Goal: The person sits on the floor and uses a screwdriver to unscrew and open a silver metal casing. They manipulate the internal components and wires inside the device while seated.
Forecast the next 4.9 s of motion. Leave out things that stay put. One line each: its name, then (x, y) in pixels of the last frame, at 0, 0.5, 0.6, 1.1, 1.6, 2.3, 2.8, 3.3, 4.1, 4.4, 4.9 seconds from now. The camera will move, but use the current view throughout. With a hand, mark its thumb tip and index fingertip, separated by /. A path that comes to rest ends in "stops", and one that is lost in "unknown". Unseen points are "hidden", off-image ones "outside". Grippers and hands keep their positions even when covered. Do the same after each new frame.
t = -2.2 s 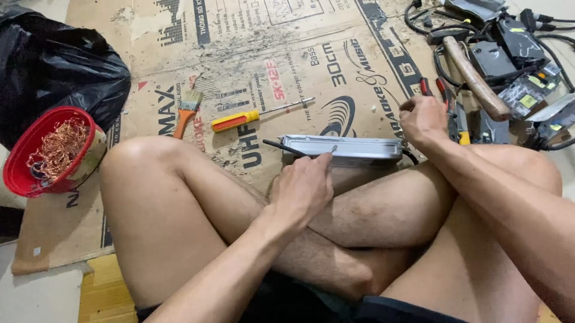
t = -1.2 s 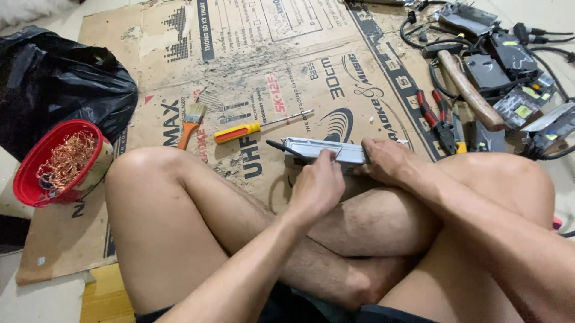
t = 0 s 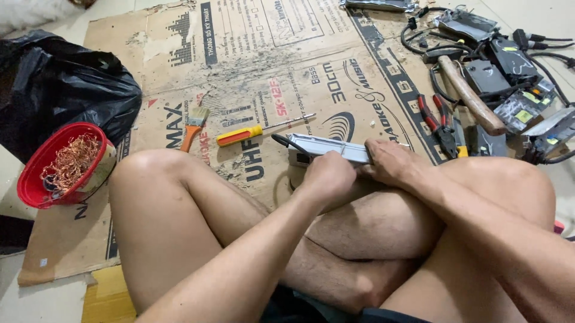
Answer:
silver metal casing with black cable: (340, 150) (319, 157) (315, 156) (313, 156) (312, 149) (316, 151) (316, 153) (315, 155) (327, 146) (316, 153) (305, 149)
small cream-handled screwdriver: (341, 152) (315, 159) (314, 158) (314, 160) (318, 149) (320, 155) (318, 155) (301, 159) (300, 151) (321, 154) (310, 153)
left hand: (346, 168)/(341, 178) (305, 172)/(305, 171) (301, 173)/(301, 172) (312, 176)/(309, 186) (321, 167)/(320, 179) (316, 168)/(314, 176) (307, 175)/(304, 165) (296, 168)/(294, 170) (294, 166)/(297, 159) (312, 168)/(319, 153) (302, 168)/(309, 162)
right hand: (363, 167)/(370, 155) (344, 169)/(346, 155) (342, 172)/(343, 155) (337, 174)/(341, 156) (342, 171)/(342, 155) (335, 174)/(339, 154) (336, 174)/(337, 152) (333, 174)/(347, 155) (366, 166)/(377, 148) (361, 169)/(364, 144) (323, 159)/(330, 143)

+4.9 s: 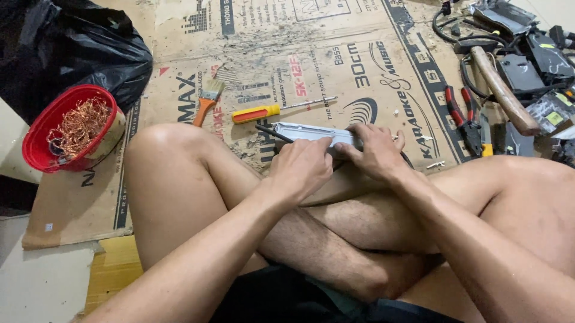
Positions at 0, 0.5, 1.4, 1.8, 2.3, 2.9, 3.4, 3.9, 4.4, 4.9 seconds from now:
silver metal casing with black cable: (325, 135) (328, 134) (329, 129) (333, 128) (334, 127) (333, 127) (332, 127) (328, 133) (329, 136) (327, 129)
small cream-handled screwdriver: (332, 139) (332, 136) (339, 130) (337, 132) (341, 130) (339, 129) (341, 130) (336, 144) (337, 139) (340, 132)
left hand: (323, 154)/(329, 149) (318, 147)/(322, 142) (331, 147)/(337, 141) (331, 140)/(335, 133) (338, 140)/(340, 134) (337, 137)/(338, 131) (337, 144)/(341, 136) (340, 150)/(341, 173) (333, 147)/(322, 161) (345, 140)/(333, 165)
right hand: (341, 146)/(349, 131) (341, 145)/(349, 133) (348, 140)/(356, 129) (348, 139)/(356, 128) (353, 139)/(359, 129) (351, 138)/(358, 128) (348, 139)/(356, 128) stops

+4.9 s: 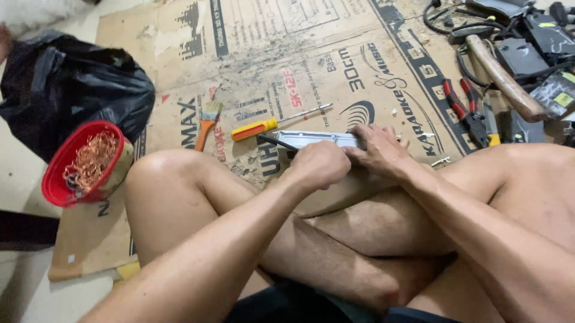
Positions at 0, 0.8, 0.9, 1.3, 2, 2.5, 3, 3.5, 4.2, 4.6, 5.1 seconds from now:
small cream-handled screwdriver: (336, 142) (340, 149) (339, 148) (339, 137) (345, 145) (346, 150) (348, 155) (345, 152) (340, 146) (329, 165) (330, 149)
left hand: (342, 150)/(333, 175) (342, 147)/(346, 154) (337, 165)/(344, 159) (345, 152)/(354, 157) (342, 144)/(355, 154) (340, 142)/(354, 152) (340, 145)/(357, 158) (341, 141)/(353, 153) (340, 158)/(330, 170) (331, 178)/(315, 179) (322, 159)/(315, 164)
right hand: (343, 150)/(352, 137) (343, 149)/(354, 135) (345, 147)/(354, 132) (348, 144)/(354, 130) (351, 147)/(355, 132) (352, 146)/(355, 133) (349, 148)/(355, 136) (349, 147)/(354, 134) (346, 151)/(353, 137) (351, 139)/(357, 140) (350, 153)/(365, 134)

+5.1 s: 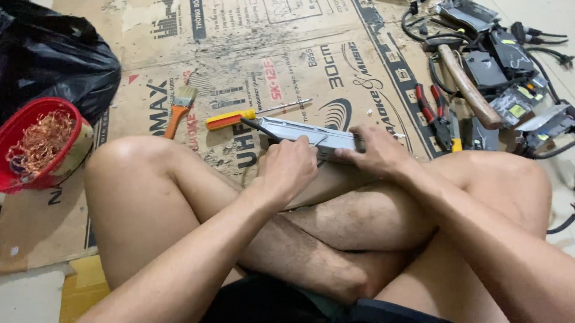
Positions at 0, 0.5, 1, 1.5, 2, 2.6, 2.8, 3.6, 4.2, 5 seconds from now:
silver metal casing with black cable: (316, 140) (325, 141) (318, 136) (320, 139) (324, 131) (323, 128) (320, 131) (323, 129) (322, 137) (324, 142)
small cream-handled screwdriver: (319, 143) (322, 138) (328, 139) (326, 143) (333, 135) (335, 131) (330, 136) (334, 131) (323, 154) (310, 159)
left hand: (310, 152)/(302, 158) (315, 144)/(304, 152) (325, 154)/(316, 166) (316, 160)/(307, 158) (330, 143)/(332, 161) (342, 144)/(340, 159) (322, 153)/(317, 162) (344, 147)/(340, 164) (326, 171)/(307, 175) (312, 171)/(303, 171)
right hand: (337, 149)/(352, 131) (339, 152)/(351, 137) (338, 154)/(350, 139) (340, 155)/(349, 142) (342, 153)/(351, 137) (344, 147)/(352, 135) (341, 150)/(351, 136) (347, 147)/(353, 132) (334, 147)/(350, 138) (352, 158)/(359, 144)

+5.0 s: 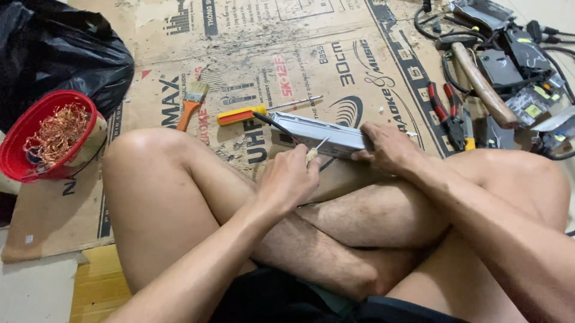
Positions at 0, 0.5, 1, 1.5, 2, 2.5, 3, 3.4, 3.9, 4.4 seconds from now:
silver metal casing with black cable: (327, 135) (318, 140) (318, 127) (320, 135) (315, 118) (319, 128) (319, 136) stops
small cream-handled screwdriver: (314, 153) (318, 139) (321, 127) (326, 138) (326, 135) (326, 133) (307, 148) (313, 154) (315, 150) (321, 140)
left hand: (315, 164)/(306, 164) (311, 152)/(303, 153) (328, 147)/(321, 154) (315, 155)/(309, 154) (333, 133)/(334, 147) (322, 143)/(313, 156) (316, 155)/(306, 154) (320, 165)/(308, 160) (322, 162)/(313, 157) (315, 154)/(308, 155)
right hand: (355, 153)/(362, 138) (338, 156)/(349, 138) (346, 151)/(353, 140) (343, 158)/(353, 142) (350, 148)/(353, 131) (344, 153)/(349, 134) (354, 138)/(373, 112) (373, 125)/(384, 124) (368, 116)/(389, 107) (343, 144)/(346, 122)

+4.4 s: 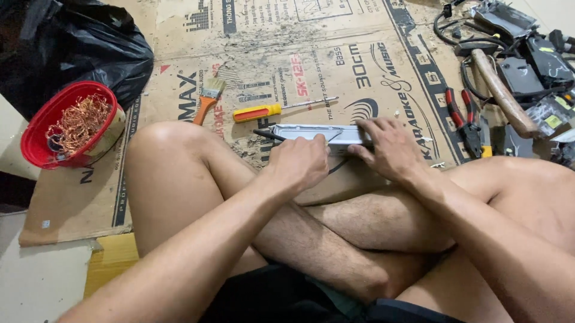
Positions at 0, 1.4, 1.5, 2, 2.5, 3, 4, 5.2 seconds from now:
silver metal casing with black cable: (329, 136) (325, 130) (327, 130) (331, 124) (329, 123) (328, 119) (325, 131) (335, 131)
small cream-handled screwdriver: (331, 140) (339, 132) (339, 133) (345, 130) (339, 127) (344, 121) (311, 132) (337, 132)
left hand: (324, 154)/(317, 154) (335, 136)/(338, 155) (337, 155)/(336, 174) (342, 132)/(344, 147) (328, 148)/(323, 153) (348, 132)/(348, 151) (307, 133)/(315, 157) (327, 141)/(316, 146)
right hand: (351, 145)/(356, 123) (353, 144)/(357, 126) (354, 145)/(358, 126) (358, 141)/(360, 124) (352, 139)/(356, 123) (357, 133)/(358, 119) (343, 124)/(345, 128) (356, 140)/(364, 127)

